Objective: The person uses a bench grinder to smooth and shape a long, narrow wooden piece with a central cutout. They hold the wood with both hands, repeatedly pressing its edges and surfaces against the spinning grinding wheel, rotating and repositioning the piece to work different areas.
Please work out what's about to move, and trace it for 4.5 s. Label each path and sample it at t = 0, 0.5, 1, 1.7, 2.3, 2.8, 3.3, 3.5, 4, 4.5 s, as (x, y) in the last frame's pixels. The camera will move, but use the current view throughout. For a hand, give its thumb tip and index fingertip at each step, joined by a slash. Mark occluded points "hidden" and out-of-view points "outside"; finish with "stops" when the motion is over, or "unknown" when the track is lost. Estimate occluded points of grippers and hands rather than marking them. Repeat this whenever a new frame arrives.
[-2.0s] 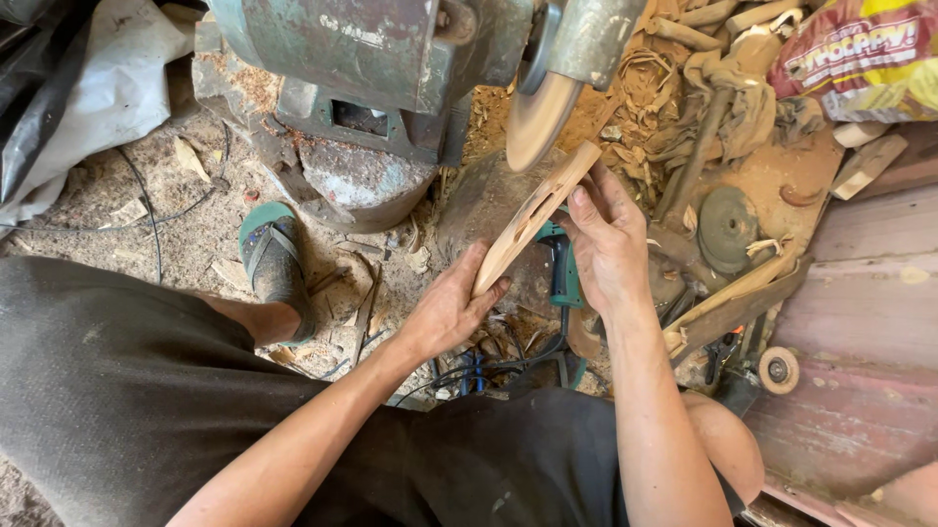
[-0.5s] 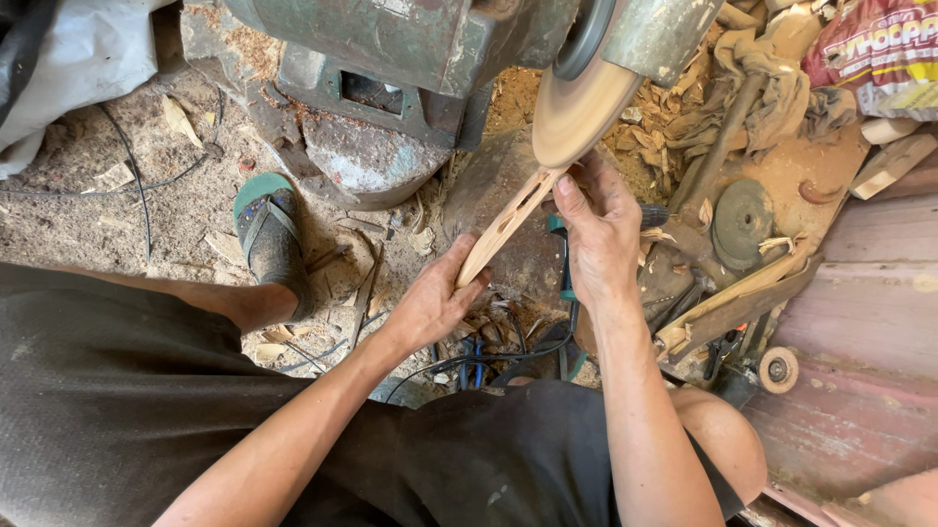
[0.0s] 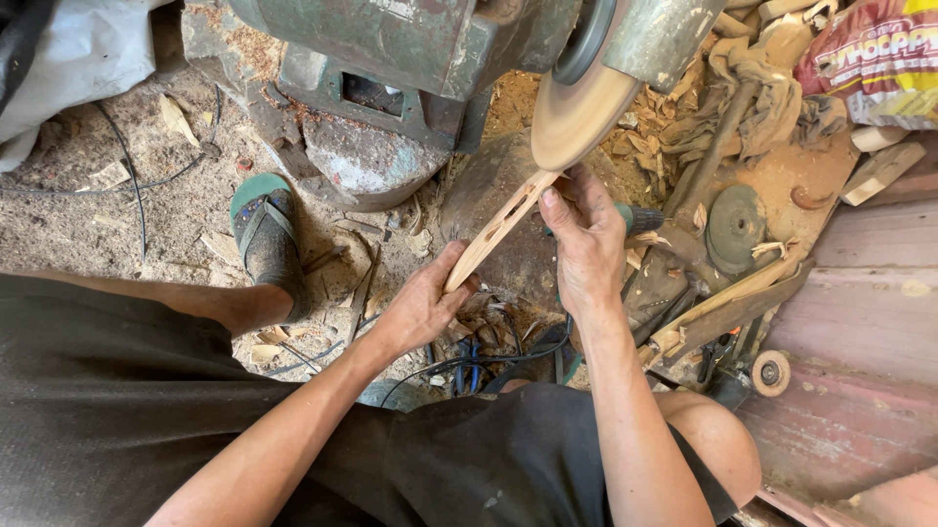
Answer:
long carved wooden sheath piece: (492, 234) (497, 237) (495, 230) (519, 234) (512, 224) (512, 225) (524, 229) (512, 244) (501, 235) (490, 235)
left hand: (467, 285)/(473, 255) (466, 289)/(467, 252) (468, 283)/(467, 242) (485, 281)/(492, 245) (490, 272)/(488, 240) (491, 276)/(492, 248) (490, 281)/(495, 248) (475, 289)/(481, 236) (468, 282)/(479, 249) (458, 283)/(471, 254)
right hand: (546, 196)/(559, 158) (551, 205)/(561, 168) (545, 192)/(563, 156) (553, 232)/(586, 173) (545, 213)/(567, 154) (544, 203)/(572, 148) (569, 213)/(584, 164) (599, 217)/(590, 173) (573, 190)/(570, 149) (555, 187)/(560, 147)

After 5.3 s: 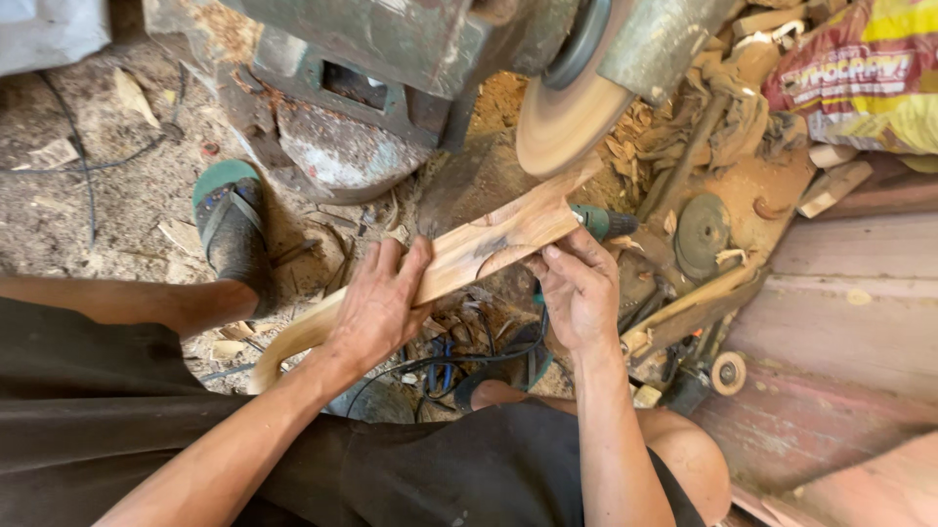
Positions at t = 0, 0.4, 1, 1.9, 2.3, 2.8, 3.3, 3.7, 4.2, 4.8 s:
long carved wooden sheath piece: (457, 259) (472, 260) (485, 252) (539, 206) (579, 201) (504, 258) (502, 246) (501, 256) (501, 245) (499, 246)
left hand: (425, 305)/(425, 253) (455, 307)/(439, 247) (472, 299)/(459, 237) (546, 255)/(491, 196) (525, 248)/(523, 200) (502, 325)/(468, 264) (519, 301)/(471, 247) (513, 324)/(492, 297) (517, 303)/(465, 245) (511, 313)/(464, 260)
right hand: (551, 251)/(542, 220) (573, 247)/(569, 213) (584, 223)/(585, 184) (635, 137)/(644, 96) (670, 181)/(689, 137) (584, 159)/(579, 115) (559, 144)/(548, 111) (545, 173)/(537, 133) (559, 145)/(551, 110) (549, 153)/(541, 118)

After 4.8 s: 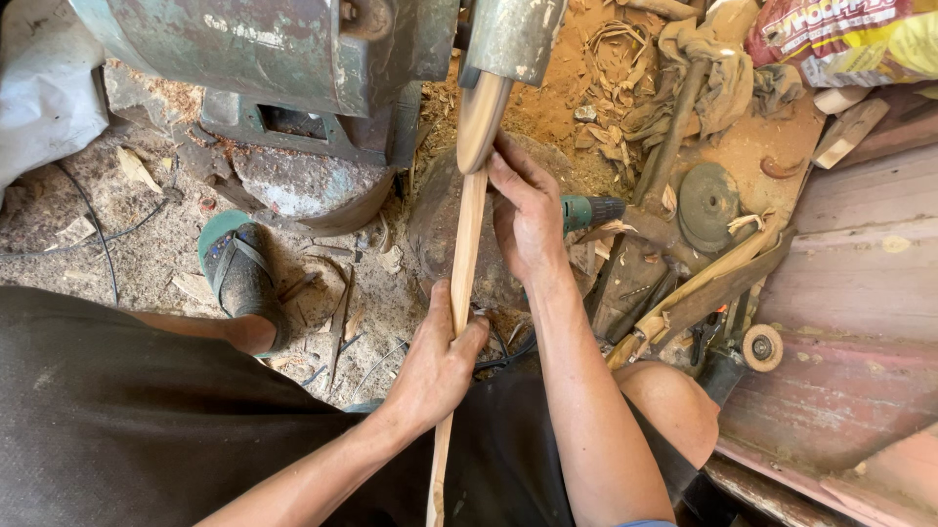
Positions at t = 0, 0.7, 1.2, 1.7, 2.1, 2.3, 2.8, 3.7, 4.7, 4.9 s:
long carved wooden sheath piece: (465, 263) (498, 300) (478, 265) (464, 256) (463, 275) (464, 285) (456, 290) (479, 277) (450, 289) (449, 301)
left hand: (481, 330)/(438, 282) (513, 404)/(459, 320) (490, 325)/(456, 273) (479, 317)/(441, 258) (475, 346)/(462, 297) (477, 362)/(465, 314) (468, 371)/(456, 325) (468, 360)/(433, 289) (453, 358)/(442, 305) (455, 373)/(439, 321)
right hand: (495, 164)/(489, 131) (563, 223)/(529, 168) (522, 154)/(508, 121) (500, 148)/(491, 117) (493, 183)/(488, 146) (491, 194)/(484, 158) (483, 203)/(477, 165) (557, 210)/(537, 152) (487, 195)/(486, 154) (484, 209)/(484, 165)

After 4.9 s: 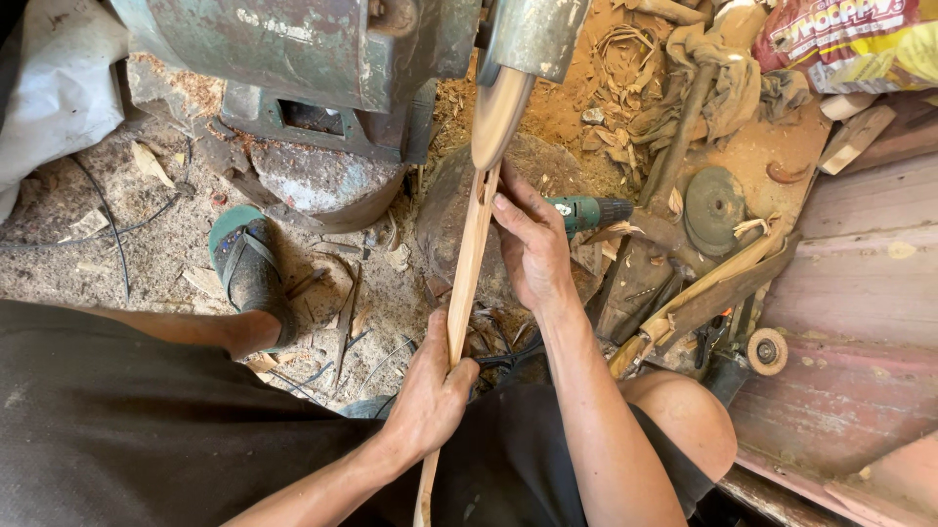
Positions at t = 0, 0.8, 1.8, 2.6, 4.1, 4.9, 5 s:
long carved wooden sheath piece: (463, 293) (493, 296) (482, 297) (462, 306) (502, 302) (632, 195) (672, 207)
left hand: (468, 362)/(452, 313) (499, 389)/(448, 315) (490, 375)/(459, 309) (468, 384)/(446, 336) (478, 392)/(454, 327) (524, 313)/(528, 275) (523, 343)/(531, 312)
right hand: (500, 203)/(500, 161) (560, 238)/(531, 180) (527, 210)/(530, 152) (498, 216)/(508, 163) (583, 243)/(570, 172) (646, 237)/(659, 185) (704, 220)/(721, 183)

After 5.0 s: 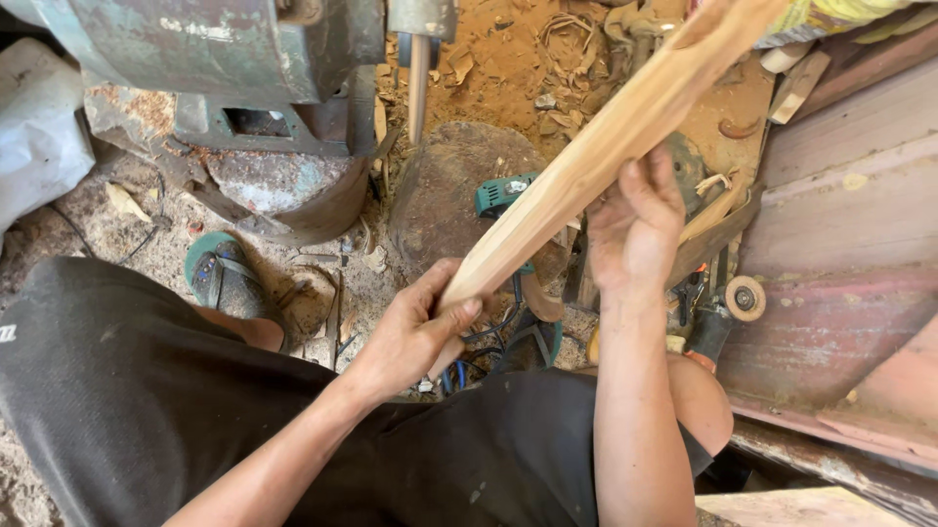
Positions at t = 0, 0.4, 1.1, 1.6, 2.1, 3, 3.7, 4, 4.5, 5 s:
long carved wooden sheath piece: (598, 154) (593, 132) (627, 114) (614, 122) (599, 132) (576, 164) (620, 135) (638, 137) (628, 125) (606, 126)
left hand: (477, 305)/(486, 278) (484, 238)/(516, 242) (460, 287)/(483, 247) (471, 293)/(489, 259) (478, 311)/(499, 270) (492, 311)/(516, 267) (486, 321)/(497, 275) (476, 312)/(495, 245) (458, 280)/(468, 259) (473, 277)/(501, 269)
right hand: (631, 162)/(643, 126) (599, 157)/(607, 116) (631, 142)/(650, 114) (642, 138)/(655, 105) (634, 140)/(611, 127) (615, 147)/(579, 158) (631, 165)/(592, 132) (640, 170)/(623, 118) (648, 160)/(618, 127) (611, 146)/(626, 126)

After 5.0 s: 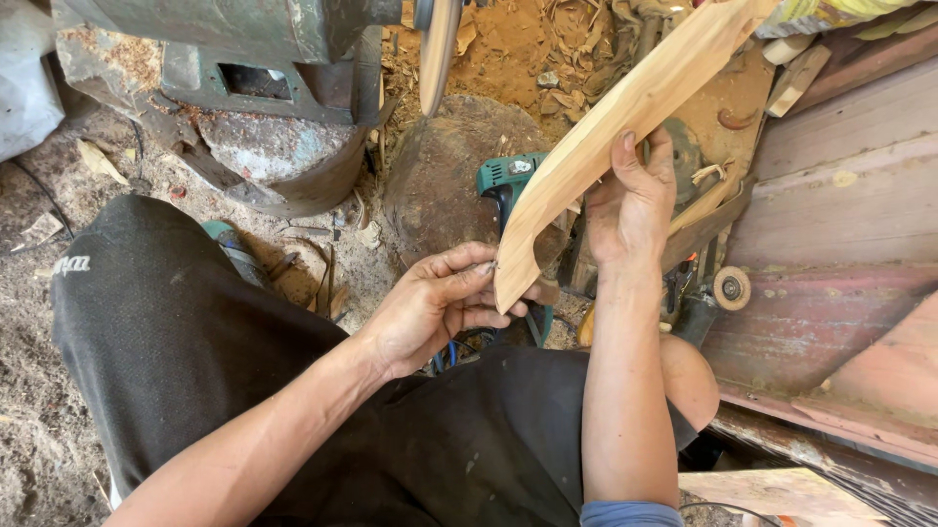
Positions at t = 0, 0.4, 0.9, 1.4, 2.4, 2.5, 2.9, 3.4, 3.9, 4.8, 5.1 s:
long carved wooden sheath piece: (627, 114) (632, 111) (646, 113) (596, 153) (612, 184) (633, 135) (616, 159) (589, 167) (582, 156) (576, 156) (572, 155)
left hand: (487, 263)/(515, 256) (481, 264)/(508, 258) (494, 280)/(510, 268) (588, 324)/(593, 257) (595, 330)/(611, 243) (551, 278)/(567, 188) (541, 322)/(506, 219) (514, 312)/(493, 236) (496, 307)/(467, 228) (505, 297)/(465, 221) (509, 298)/(469, 222)
right hand: (629, 135)/(643, 116) (636, 136)/(655, 109) (649, 142)/(661, 106) (595, 141)/(564, 126) (567, 169)/(620, 127) (574, 172)/(606, 143) (598, 150)/(598, 153) (574, 165)/(571, 173) (635, 150)/(595, 121) (645, 135)/(597, 104) (642, 136)/(597, 105)

